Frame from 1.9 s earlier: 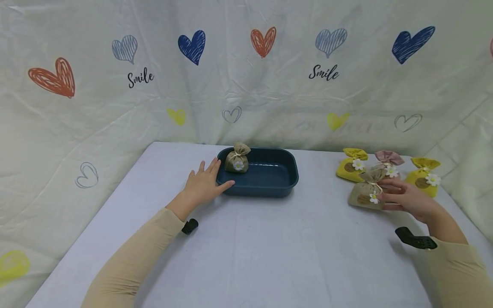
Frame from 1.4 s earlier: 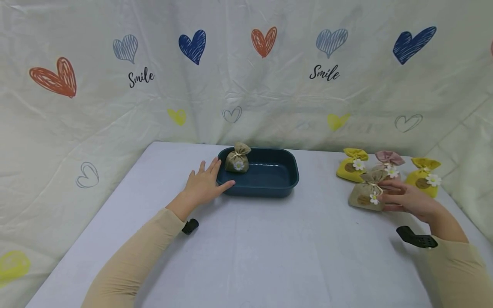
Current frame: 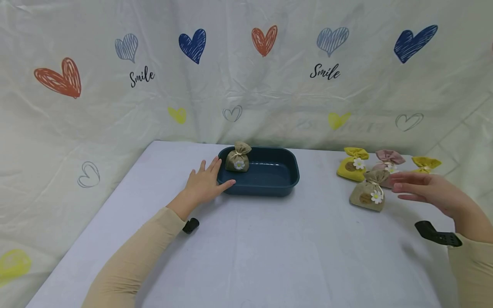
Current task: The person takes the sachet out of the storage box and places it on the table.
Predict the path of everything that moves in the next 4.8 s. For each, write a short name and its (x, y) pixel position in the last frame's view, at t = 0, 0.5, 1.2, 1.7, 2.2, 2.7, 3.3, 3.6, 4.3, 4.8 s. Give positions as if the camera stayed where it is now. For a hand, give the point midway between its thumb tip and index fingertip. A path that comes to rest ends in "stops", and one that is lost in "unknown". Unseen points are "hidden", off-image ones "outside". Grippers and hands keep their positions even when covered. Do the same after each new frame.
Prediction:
right hand: (399, 182) (386, 176) (356, 172) (326, 168) (288, 171) (269, 169) (259, 165) (257, 165) (255, 159) (251, 159)

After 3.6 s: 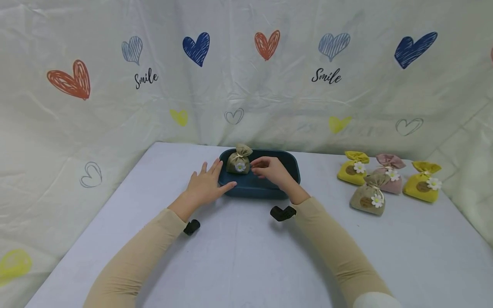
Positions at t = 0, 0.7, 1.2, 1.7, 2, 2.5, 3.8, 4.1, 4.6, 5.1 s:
beige burlap sachet with white flower: (240, 161) (240, 161) (240, 161) (240, 160) (240, 160) (240, 160) (243, 161) (244, 160) (247, 160) (255, 161)
right hand: (258, 167) (256, 161) (253, 161) (250, 161) (250, 161) (249, 161) (252, 159) (253, 157) (258, 158) (267, 159)

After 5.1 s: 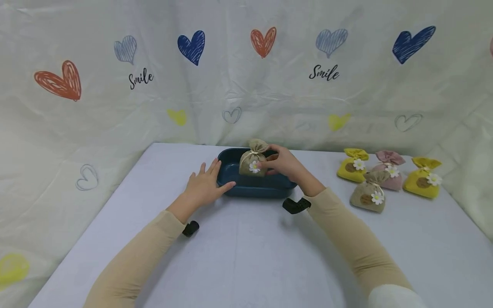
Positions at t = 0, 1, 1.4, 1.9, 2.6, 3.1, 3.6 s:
beige burlap sachet with white flower: (253, 161) (276, 167) (285, 168) (299, 170) (319, 172) (340, 166) (365, 168)
right hand: (265, 158) (289, 162) (301, 164) (316, 166) (339, 167) (362, 164) (384, 165)

